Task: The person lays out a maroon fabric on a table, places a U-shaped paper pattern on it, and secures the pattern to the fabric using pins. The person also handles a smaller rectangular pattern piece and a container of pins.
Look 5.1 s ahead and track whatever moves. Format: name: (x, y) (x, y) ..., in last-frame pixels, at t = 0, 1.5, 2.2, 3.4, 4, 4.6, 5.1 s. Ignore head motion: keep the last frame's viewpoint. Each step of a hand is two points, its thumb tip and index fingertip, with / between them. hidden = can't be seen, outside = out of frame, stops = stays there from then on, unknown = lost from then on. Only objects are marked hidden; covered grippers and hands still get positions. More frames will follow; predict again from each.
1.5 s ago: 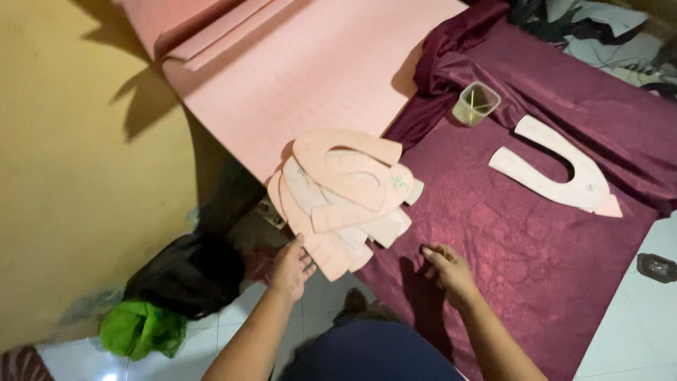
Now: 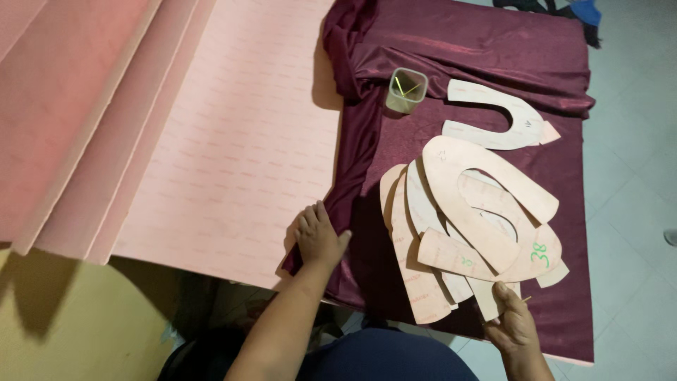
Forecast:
stack of pink paper patterns: (471, 228) (452, 252) (448, 272) (447, 274) (325, 210) stops
maroon fabric: (465, 159) (455, 165) (456, 181) (457, 185) (458, 208) (448, 218) (442, 221)
left hand: (348, 233)/(318, 201) (322, 168)/(315, 170) (347, 162)/(343, 157) (276, 260)/(276, 271) (284, 293)/(277, 289) (279, 297)/(252, 284) (249, 274)/(247, 272)
right hand: (499, 283)/(491, 279) (484, 294)/(483, 290) (486, 319)/(485, 316) (477, 322)/(471, 312) (347, 265)/(341, 264) outside (597, 367)/(581, 370)

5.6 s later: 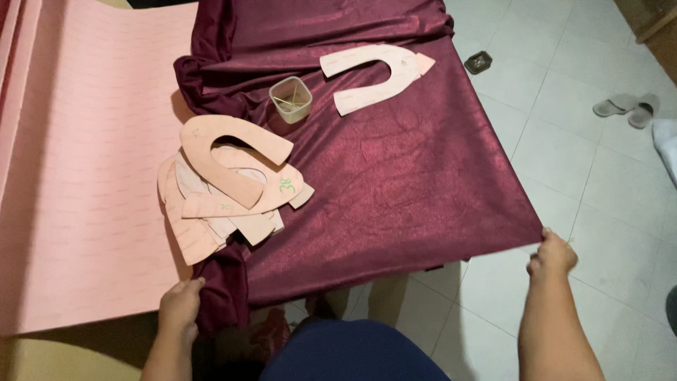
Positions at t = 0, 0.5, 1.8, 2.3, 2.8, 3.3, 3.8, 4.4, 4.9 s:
stack of pink paper patterns: (231, 188) (231, 188) (248, 183) (238, 168) (187, 80) stops
maroon fabric: (354, 148) (368, 156) (388, 151) (381, 150) (374, 148) (365, 146) (363, 137) (343, 96) (341, 96)
left hand: (203, 274)/(205, 274) (215, 287)/(217, 288) (216, 212)/(212, 215) (205, 194)/(211, 186) (202, 148)/(176, 159) (230, 252)/(222, 255) (242, 272)/(231, 274) (241, 219)/(209, 221) (229, 233)/(224, 238)
right hand: (544, 227)/(545, 234) (565, 269)/(564, 273) (557, 271)/(560, 278) unknown

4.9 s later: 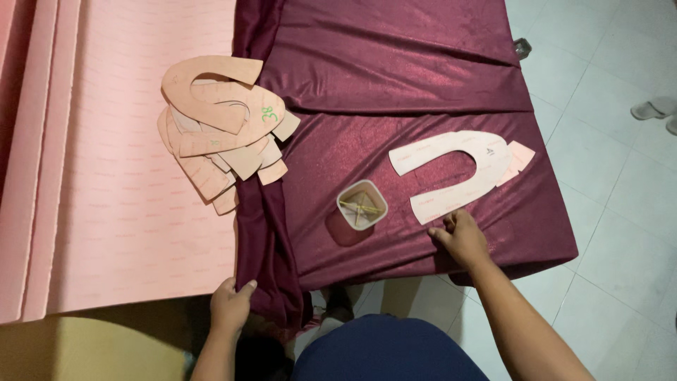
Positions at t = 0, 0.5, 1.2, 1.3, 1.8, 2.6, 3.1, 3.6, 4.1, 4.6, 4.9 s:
left hand: (256, 278)/(250, 280) (251, 280)/(247, 280) (238, 276)/(239, 275) (240, 276)/(239, 276) (239, 275)/(237, 276) (248, 280)/(241, 291) (238, 290)/(230, 294) (287, 270)/(271, 251) (317, 242)/(298, 223) (494, 232)/(475, 210) (481, 224)/(458, 208)
right hand: (430, 231)/(450, 223) (554, 213)/(568, 214) (564, 231)/(551, 240) (552, 242)/(549, 248) (549, 286)/(553, 287) (551, 251)/(557, 245) (509, 241)/(524, 224) (474, 251)/(484, 236) (501, 239)/(509, 228) (598, 254)/(579, 243) (650, 233)/(627, 225)

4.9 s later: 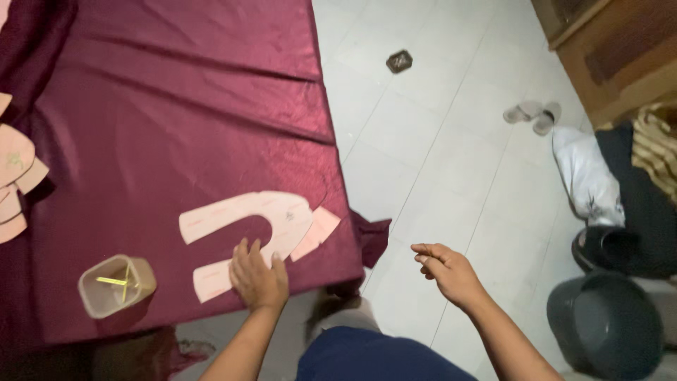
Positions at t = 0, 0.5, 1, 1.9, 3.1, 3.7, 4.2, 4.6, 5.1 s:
maroon fabric: (180, 159) (180, 159) (204, 152) (192, 124) (172, 113) (181, 106) (166, 104) stops
U-shaped paper pattern marked 41: (290, 220) (290, 220) (290, 220) (290, 220) (290, 220) (290, 220) (290, 220) (252, 225) (241, 186)
left hand: (278, 255)/(255, 239) (269, 256)/(246, 243) (275, 282)/(279, 304) (329, 281)/(327, 290) (305, 284)/(315, 287) (296, 289)/(309, 302) (235, 124)/(210, 131) (211, 222)/(194, 249) (205, 227)/(199, 239)
right hand: (423, 257)/(413, 248) (445, 182)/(434, 182) (422, 94)/(413, 98) (325, 11)/(319, 18) outside outside (236, 75)/(218, 73) (239, 81)/(222, 78) (231, 96)/(224, 99)

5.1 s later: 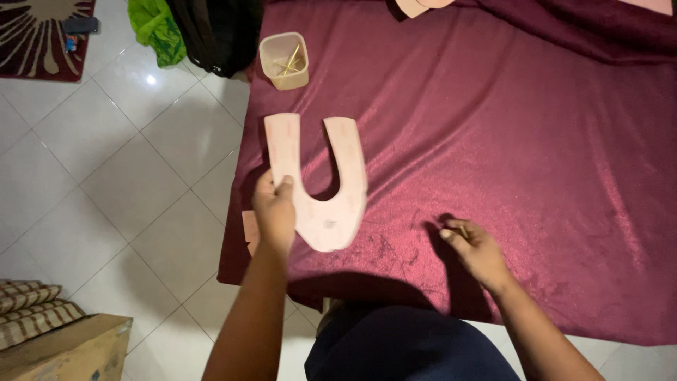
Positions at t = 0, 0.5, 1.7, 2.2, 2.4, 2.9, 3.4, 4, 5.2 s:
maroon fabric: (460, 159) (460, 159) (460, 159) (447, 169) (441, 175) (461, 215) stops
U-shaped paper pattern marked 41: (328, 222) (455, 270) (456, 284) (492, 284) (490, 284) (467, 273) (495, 297) (515, 261) (432, 264)
left hand: (292, 181)/(287, 172) (348, 168)/(334, 140) (330, 112)/(319, 87) (417, 192)/(425, 167) (407, 152)/(407, 123) (399, 278)/(400, 246) (384, 269)/(364, 241) (383, 310)/(385, 289) (386, 242)/(397, 219)
right hand: (444, 233)/(448, 221) (489, 264)/(489, 267) (496, 276)/(498, 272) (530, 286)/(531, 287) (530, 286)/(531, 285) (508, 267)/(509, 263) (533, 290)/(534, 287) (552, 266)/(558, 267) (473, 246)/(471, 246)

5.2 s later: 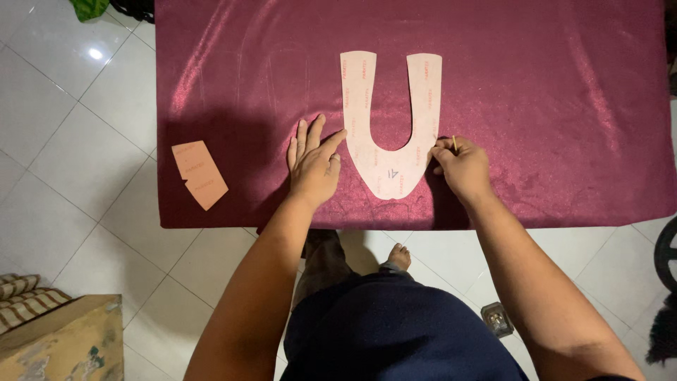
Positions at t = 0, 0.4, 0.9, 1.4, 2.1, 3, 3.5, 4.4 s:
left hand: (337, 156)/(346, 128) (339, 154)/(345, 128) (338, 151)/(346, 127) (335, 150)/(345, 125) (337, 151)/(344, 129) (343, 157)/(341, 131) (346, 163)/(337, 133) (349, 162)/(341, 134)
right hand: (434, 146)/(432, 148) (440, 147)/(436, 133) (440, 158)/(433, 135) (439, 157)/(434, 135) (439, 159)/(431, 136) (439, 161)/(430, 139) (441, 164)/(435, 141) (438, 159)/(439, 134)

